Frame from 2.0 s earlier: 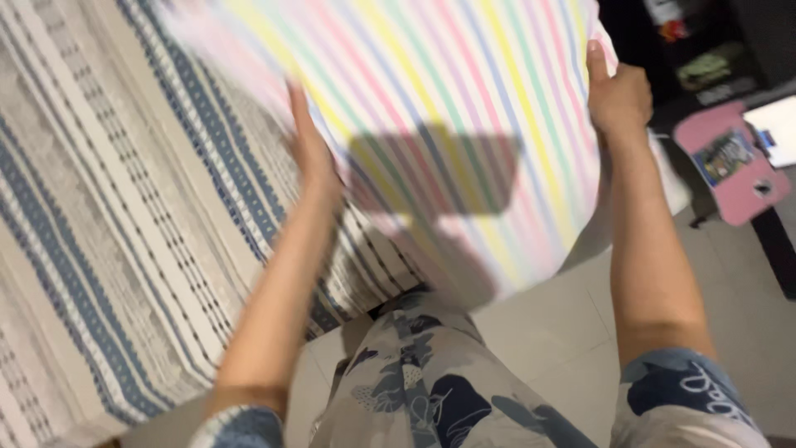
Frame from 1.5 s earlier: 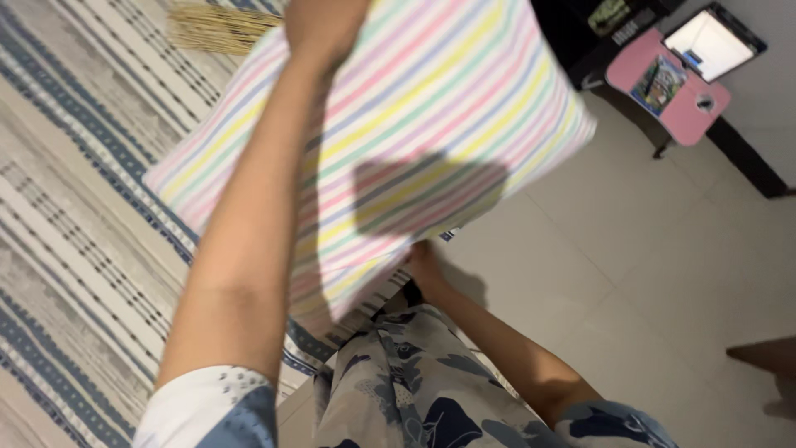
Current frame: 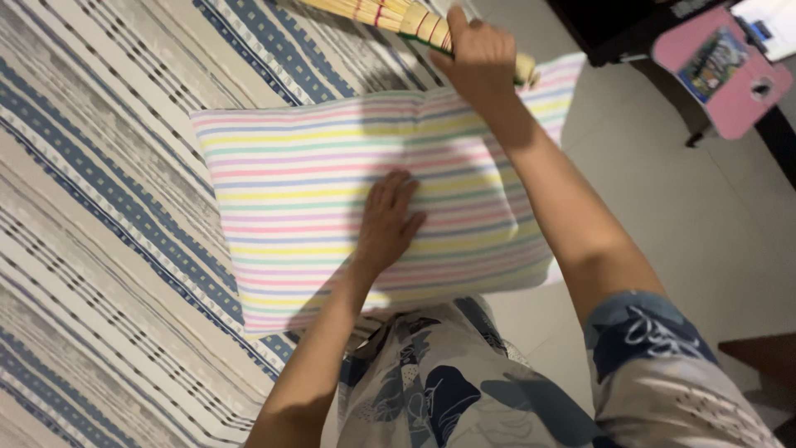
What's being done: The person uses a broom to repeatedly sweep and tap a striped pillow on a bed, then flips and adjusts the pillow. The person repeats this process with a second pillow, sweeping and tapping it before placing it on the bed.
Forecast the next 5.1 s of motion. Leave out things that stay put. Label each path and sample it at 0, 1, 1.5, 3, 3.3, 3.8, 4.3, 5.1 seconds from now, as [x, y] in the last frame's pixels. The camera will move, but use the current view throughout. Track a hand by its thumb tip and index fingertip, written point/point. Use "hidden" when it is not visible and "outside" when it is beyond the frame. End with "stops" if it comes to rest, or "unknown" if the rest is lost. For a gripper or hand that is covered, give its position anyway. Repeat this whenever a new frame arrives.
pastel striped pillow: [379, 202] [381, 237] [381, 237] [381, 237] [380, 230] [377, 220] [387, 205] [388, 194]
straw hand broom: [386, 12] outside [553, 432] [457, 364] [475, 308] [561, 265] outside [303, 32]
left hand: [421, 216]/[414, 186] [343, 339]/[333, 300] [351, 345]/[338, 308] [323, 347]/[298, 315] [300, 324]/[272, 292] [276, 301]/[250, 277] [249, 249]/[251, 252] [240, 249]/[254, 259]
right hand: [437, 58]/[454, 20] outside [503, 368]/[514, 377] [476, 368]/[498, 361] [484, 349]/[506, 353] [530, 290]/[554, 301] [485, 80]/[509, 67] [514, 43]/[538, 24]

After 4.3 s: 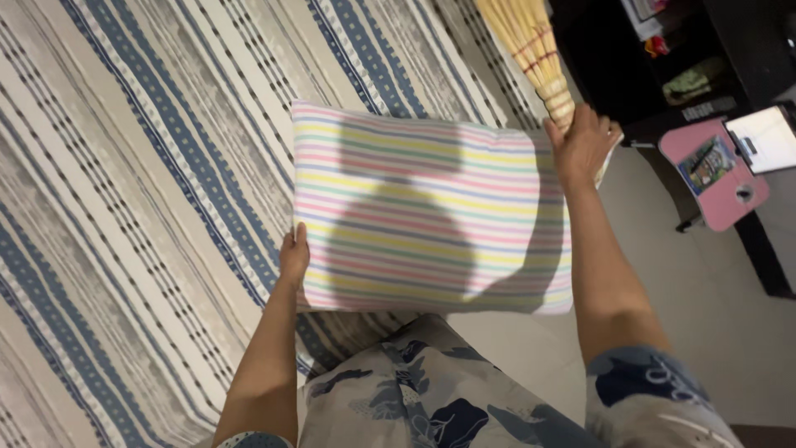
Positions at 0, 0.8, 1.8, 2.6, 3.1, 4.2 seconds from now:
pastel striped pillow: [438, 212] [444, 201] [445, 189] [412, 260] [408, 254] [401, 221]
straw hand broom: [525, 31] [422, 56] stops
left hand: [302, 226]/[297, 230] [297, 223]/[299, 237] [235, 227]/[242, 211] [168, 267]/[181, 264] [68, 259]/[90, 279] [161, 175]/[165, 189]
right hand: [548, 125]/[571, 119] [564, 105]/[586, 96] [708, 201]/[687, 175] [668, 266]/[641, 264] [754, 260]/[704, 267] [647, 125]/[629, 147]

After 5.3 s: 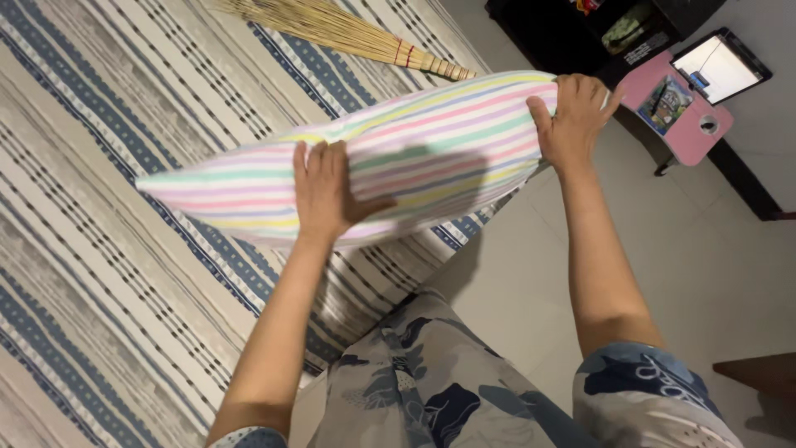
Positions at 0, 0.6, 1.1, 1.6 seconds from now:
pastel striped pillow: [379, 162] [316, 195] [287, 199] [437, 228]
left hand: [395, 202]/[342, 135] [468, 176]/[394, 87] [63, 198]/[38, 228] [257, 283]/[149, 228]
right hand: [530, 96]/[559, 81] [499, 62]/[511, 92] [737, 9]/outside [713, 158]/[674, 55]

